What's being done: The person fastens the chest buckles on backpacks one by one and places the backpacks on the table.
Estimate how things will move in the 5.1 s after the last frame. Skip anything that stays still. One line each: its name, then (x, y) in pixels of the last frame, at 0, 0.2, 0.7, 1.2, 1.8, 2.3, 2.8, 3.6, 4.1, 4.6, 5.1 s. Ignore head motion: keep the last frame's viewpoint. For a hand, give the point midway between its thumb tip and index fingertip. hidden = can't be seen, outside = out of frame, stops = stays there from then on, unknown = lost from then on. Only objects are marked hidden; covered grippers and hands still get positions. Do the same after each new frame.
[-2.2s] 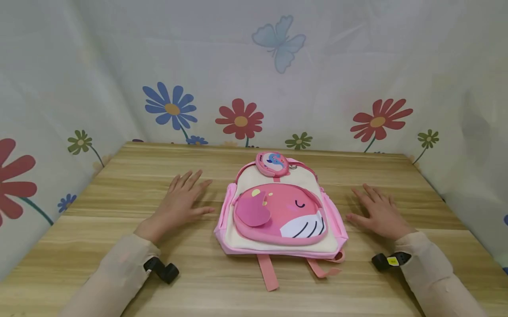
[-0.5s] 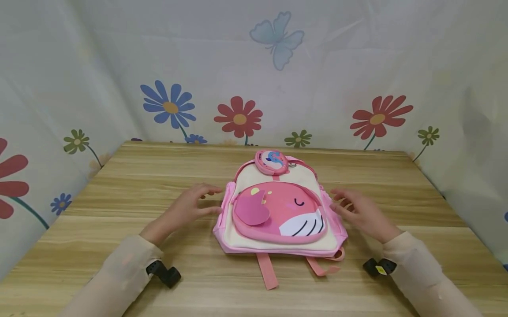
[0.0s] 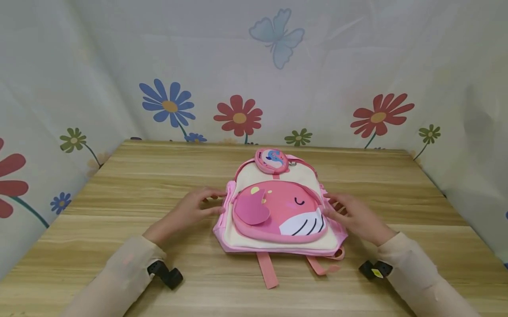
pink whale backpack: (279, 207) (279, 207) (279, 207) (279, 206) (277, 203) (274, 201) (269, 196) (259, 192) (254, 192) (251, 189) (253, 186)
left hand: (223, 201) (223, 201) (224, 200) (225, 198) (223, 190) (219, 182) (218, 167) (222, 152) (227, 144) (229, 135) (240, 132)
right hand: (316, 204) (314, 204) (313, 204) (313, 204) (314, 204) (310, 204) (305, 206) (294, 209) (286, 210) (276, 209) (272, 209)

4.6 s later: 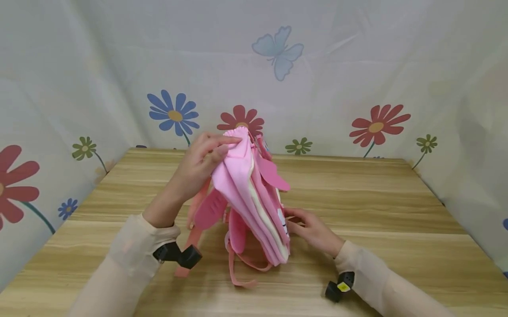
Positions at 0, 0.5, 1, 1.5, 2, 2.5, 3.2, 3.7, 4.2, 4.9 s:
pink whale backpack: (252, 195) (253, 193) (263, 189) (272, 189) (276, 189) (284, 190) (286, 188) (286, 188) (290, 188) (296, 188)
left hand: (231, 145) (240, 143) (264, 142) (273, 143) (278, 142) (284, 137) (277, 128) (261, 129) (251, 143) (234, 168)
right hand: (276, 215) (272, 215) (275, 215) (284, 213) (312, 175) (296, 126) (272, 131) (275, 130) (281, 133) (293, 133)

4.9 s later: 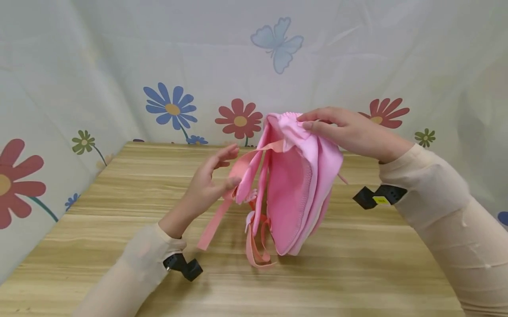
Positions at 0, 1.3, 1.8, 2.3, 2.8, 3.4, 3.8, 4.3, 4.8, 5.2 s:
pink whale backpack: (298, 181) (304, 182) (312, 182) (319, 183) (311, 190) (302, 197) (291, 204) (284, 208) stops
left hand: (235, 161) (271, 186) (277, 189) (281, 193) (281, 198) (279, 204) (275, 211) (279, 219) (280, 220) (278, 216)
right hand: (296, 126) (308, 129) (321, 129) (337, 132) (345, 151) (342, 174) (333, 190) (329, 204) (329, 206) (330, 200)

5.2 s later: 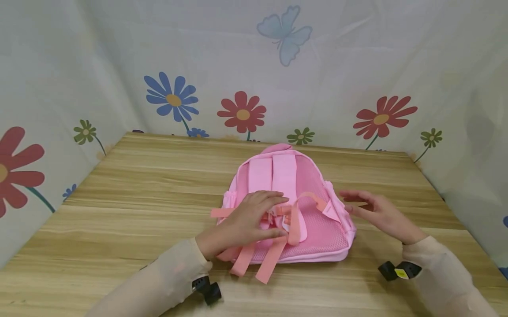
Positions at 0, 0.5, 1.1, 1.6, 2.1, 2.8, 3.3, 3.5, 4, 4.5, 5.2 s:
left hand: (280, 214) (271, 202) (264, 202) (262, 207) (261, 211) (263, 212) (259, 210) (256, 210) stops
right hand: (334, 199) (323, 188) (294, 192) (276, 205) (265, 209) (267, 210) (273, 207) stops

